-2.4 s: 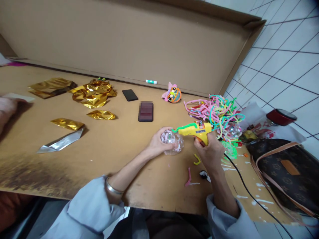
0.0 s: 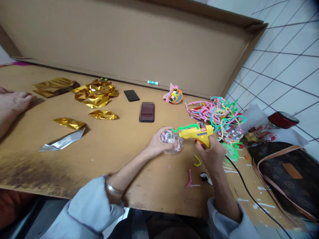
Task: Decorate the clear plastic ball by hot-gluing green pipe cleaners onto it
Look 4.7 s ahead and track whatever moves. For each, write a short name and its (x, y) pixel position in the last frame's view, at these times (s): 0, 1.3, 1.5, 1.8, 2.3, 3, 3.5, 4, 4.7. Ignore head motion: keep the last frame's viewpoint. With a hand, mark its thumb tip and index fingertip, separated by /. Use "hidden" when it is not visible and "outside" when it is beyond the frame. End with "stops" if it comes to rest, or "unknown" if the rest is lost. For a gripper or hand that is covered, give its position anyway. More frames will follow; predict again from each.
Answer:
yellow hot glue gun: (199, 133) (193, 138) stops
green pipe cleaner: (186, 127) (189, 129) (191, 138) (197, 140) (195, 144) (193, 147) (194, 151) (195, 146) (195, 146)
right hand: (200, 140)/(202, 143) (185, 138)/(184, 125) (181, 138)/(176, 133) (187, 136)/(180, 136) (184, 142)/(177, 141) (182, 145)/(176, 142) (183, 147)/(176, 144) (185, 144)/(178, 143) (184, 144)/(178, 143)

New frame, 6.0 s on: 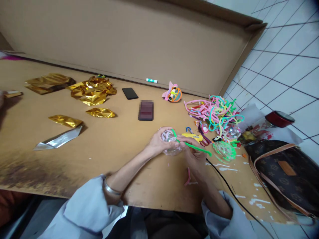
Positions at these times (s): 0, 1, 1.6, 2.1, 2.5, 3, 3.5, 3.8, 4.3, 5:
green pipe cleaner: (191, 146) (190, 148) (189, 151) (184, 154) (179, 155) (180, 155) (181, 155) (181, 155) (181, 154) (188, 148)
left hand: (178, 144)/(173, 130) (178, 141)/(172, 130) (179, 141)/(173, 130) (178, 139)/(172, 130) (177, 138)/(173, 131) (175, 153)/(173, 131) (176, 153)/(174, 130) (176, 153)/(175, 131) (177, 154)/(175, 131) (178, 150)/(173, 130)
right hand: (181, 143)/(178, 141) (180, 143)/(177, 143) (179, 144)/(177, 144) (177, 144)/(175, 146) (175, 147)/(174, 145) (179, 146)/(174, 145) (180, 145)/(176, 145) (180, 144)/(176, 144) (180, 144)/(176, 144) (182, 145)/(178, 142)

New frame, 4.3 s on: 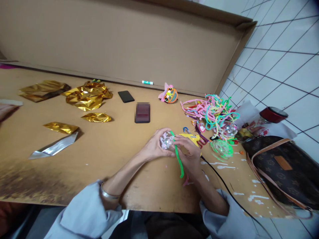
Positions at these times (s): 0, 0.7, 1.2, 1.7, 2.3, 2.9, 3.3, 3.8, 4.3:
green pipe cleaner: (177, 155) (184, 148) (183, 149) (182, 149) (182, 150) (180, 151) stops

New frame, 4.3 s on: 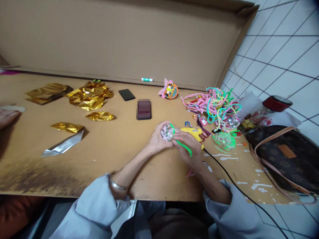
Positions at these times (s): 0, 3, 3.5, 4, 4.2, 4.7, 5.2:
green pipe cleaner: (181, 143) (180, 146) (184, 147) (187, 149) (191, 144) (193, 145) (186, 149)

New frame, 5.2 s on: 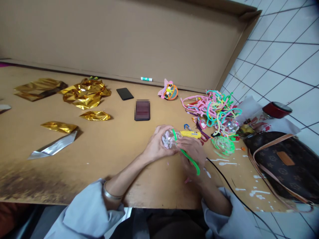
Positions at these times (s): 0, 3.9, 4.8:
green pipe cleaner: (186, 155) (180, 153) (184, 128)
right hand: (181, 148)/(175, 148) (176, 148)/(171, 147) (203, 135)/(200, 132)

